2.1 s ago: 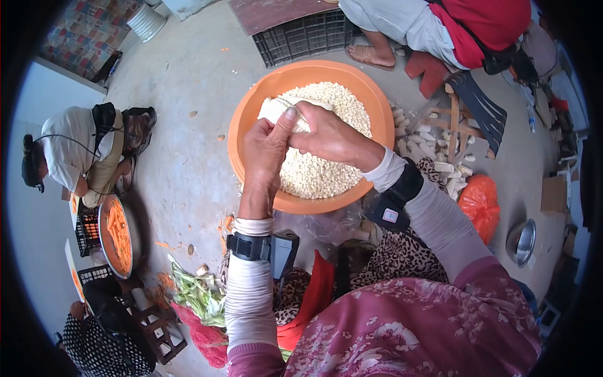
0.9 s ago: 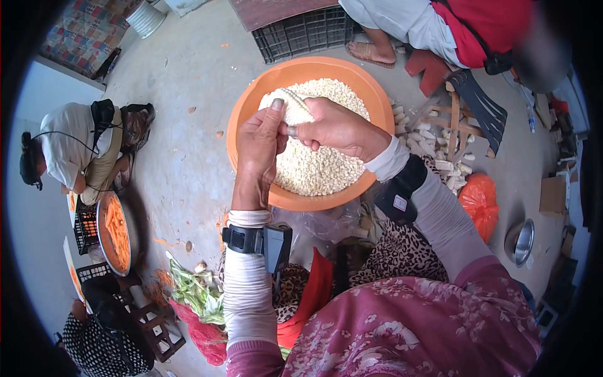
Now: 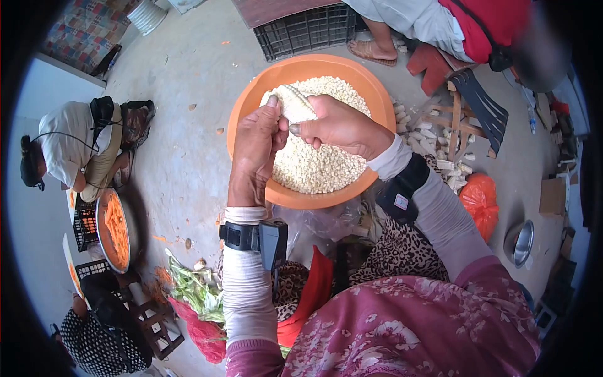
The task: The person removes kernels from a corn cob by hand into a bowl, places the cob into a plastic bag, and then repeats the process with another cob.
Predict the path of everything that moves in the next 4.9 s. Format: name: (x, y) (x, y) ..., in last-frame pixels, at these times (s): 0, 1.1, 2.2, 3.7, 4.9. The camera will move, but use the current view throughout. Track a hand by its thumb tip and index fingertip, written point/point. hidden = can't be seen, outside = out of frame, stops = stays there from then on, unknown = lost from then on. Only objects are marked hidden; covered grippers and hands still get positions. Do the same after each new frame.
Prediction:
left hand: (272, 95)/(281, 117) (261, 87)/(280, 112) (262, 93)/(278, 113) (257, 93)/(273, 105) (289, 97)/(293, 113)
right hand: (295, 128)/(288, 125) (290, 134)/(288, 115) (300, 131)/(298, 107) (294, 130)/(290, 114) (297, 126)/(298, 106)

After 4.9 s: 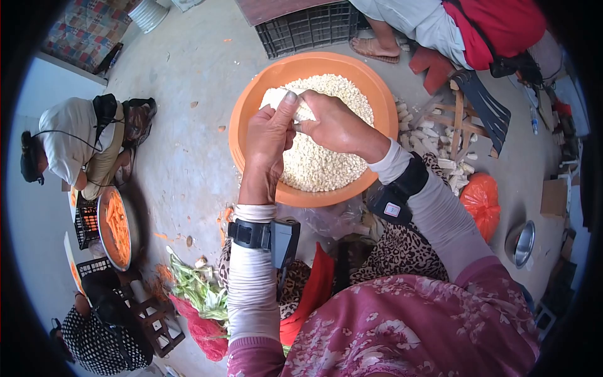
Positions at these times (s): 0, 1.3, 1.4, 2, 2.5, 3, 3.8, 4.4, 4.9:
short white corn cob piece: (288, 104) (297, 95) (299, 92) (303, 104) (309, 95) (306, 100) stops
left hand: (291, 96)/(295, 112) (287, 102)/(292, 100) (283, 103)/(287, 95) (282, 99)/(289, 99) (285, 101)/(308, 108) (311, 106)/(318, 119) (313, 113)/(310, 127) stops
right hand: (299, 124)/(300, 104) (305, 123)/(295, 109) (304, 117)/(297, 102) (313, 120)/(303, 93) (319, 59)/(308, 76) (309, 68)/(311, 92) (313, 67)/(315, 89) (311, 68)/(308, 90) (322, 65)/(304, 78)

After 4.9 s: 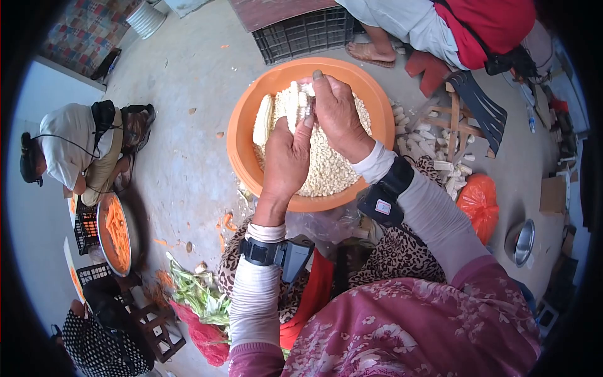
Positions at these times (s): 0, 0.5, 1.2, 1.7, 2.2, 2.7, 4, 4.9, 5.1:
short white corn cob piece: (298, 107) (291, 109) (286, 102) (283, 104) (263, 126) (259, 127) (281, 129) (293, 131) (290, 129)
left hand: (310, 120)/(308, 129) (302, 119)/(303, 133) (295, 112)/(300, 120) (274, 105)/(279, 112) (230, 111)/(260, 109) (229, 108)/(260, 109) (258, 102)/(284, 111) (271, 103)/(294, 111) (265, 103)/(291, 109)
right hand: (316, 72)/(299, 84) (293, 88)/(295, 101) (307, 81)/(294, 88) (302, 84)/(297, 87) (274, 141)/(281, 138) (276, 135)/(277, 137) (284, 118)/(284, 122) (297, 98)/(291, 116) (304, 95)/(295, 116)

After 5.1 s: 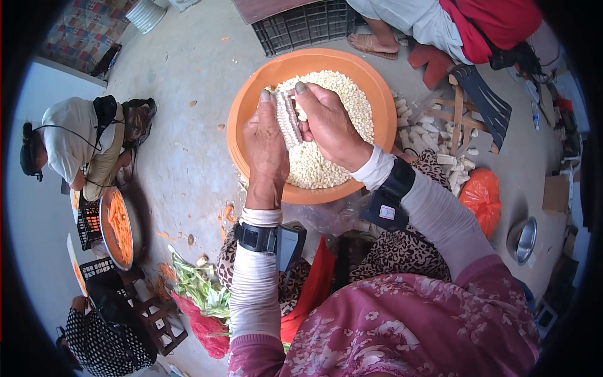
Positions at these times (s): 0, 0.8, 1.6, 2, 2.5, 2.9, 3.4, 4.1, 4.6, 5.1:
short white corn cob piece: (287, 120) (286, 124) (304, 122) (330, 201) hidden hidden hidden hidden hidden hidden
plump tapered white corn cob: (297, 120) (297, 120) (297, 120) (297, 120) (297, 120) (297, 120) (300, 125) (318, 139) (315, 141) (319, 153)
left hand: (262, 94)/(289, 99) (261, 97)/(286, 97) (282, 109)/(288, 113) (222, 118)/(235, 113) (235, 125)/(242, 140) (324, 182)/(322, 177) (315, 179)/(314, 172) (305, 168)/(291, 139) (308, 158)/(296, 137) (321, 164)/(306, 152)
right hand: (302, 84)/(292, 106) (306, 89)/(301, 88) (310, 135)/(297, 119) (339, 205)/(332, 197) (325, 151)/(326, 143) (305, 128)/(301, 117) (302, 137)/(303, 119) (322, 160)/(307, 133) (325, 156)/(314, 131) (331, 155)/(326, 146)

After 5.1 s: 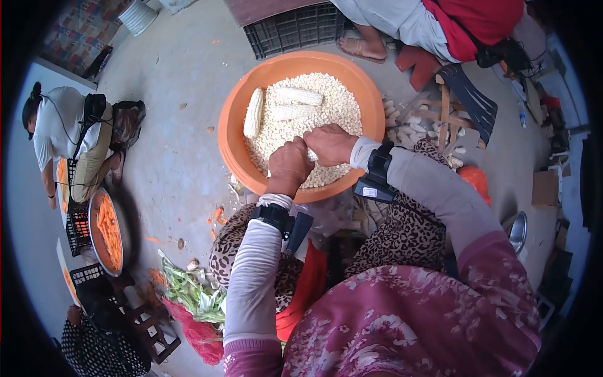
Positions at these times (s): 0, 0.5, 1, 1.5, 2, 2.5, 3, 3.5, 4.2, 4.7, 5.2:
plump tapered white corn cob: (309, 153) (306, 150) (294, 119) (299, 137) (298, 105) (304, 98) (307, 105) (310, 114) (319, 105) (310, 104) (306, 105)
left hand: (312, 161)/(298, 150) (319, 156)/(295, 144) (322, 126)/(307, 110) (264, 102)/(302, 105) (304, 112)/(314, 116) (342, 142)/(342, 165) (332, 137)/(294, 139) (314, 120)/(306, 137) (343, 174)/(326, 160) (334, 135)/(326, 134) (329, 131)/(296, 131)
right hand: (322, 152)/(317, 144) (325, 153)/(322, 136) (331, 140)/(324, 128) (279, 102)/(270, 113) (293, 73)/(283, 81) (307, 60)/(294, 66) (313, 67)/(295, 72) (309, 77)/(291, 82) (324, 64)/(305, 67) (323, 61)/(290, 70) (320, 64)/(293, 69)

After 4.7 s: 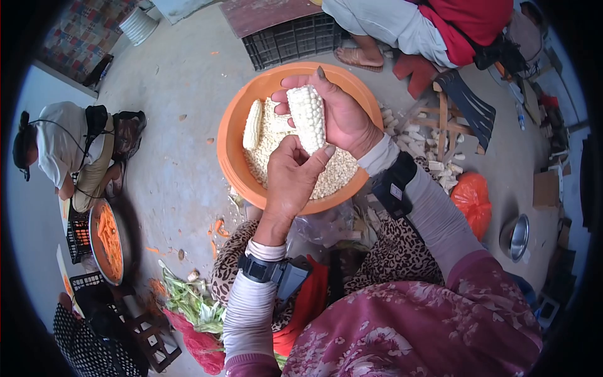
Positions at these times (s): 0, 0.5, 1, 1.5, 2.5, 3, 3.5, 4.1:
plump tapered white corn cob: (307, 118) (303, 119) (296, 121) (298, 126) (299, 142) (310, 124) (305, 129) (305, 137)
left hand: (331, 149)/(323, 148) (325, 145)/(293, 145) (314, 133)/(285, 152) (318, 144)/(305, 158) (303, 137)/(286, 153) (360, 208)/(351, 210) (322, 156)/(296, 171) (306, 137)/(296, 151)
right hand: (319, 74)/(286, 85) (316, 78)/(289, 83) (298, 91)/(279, 96) (295, 102)/(282, 98) (286, 114)/(273, 113) (310, 86)/(290, 92) (308, 87)/(281, 98) (310, 90)/(271, 101)

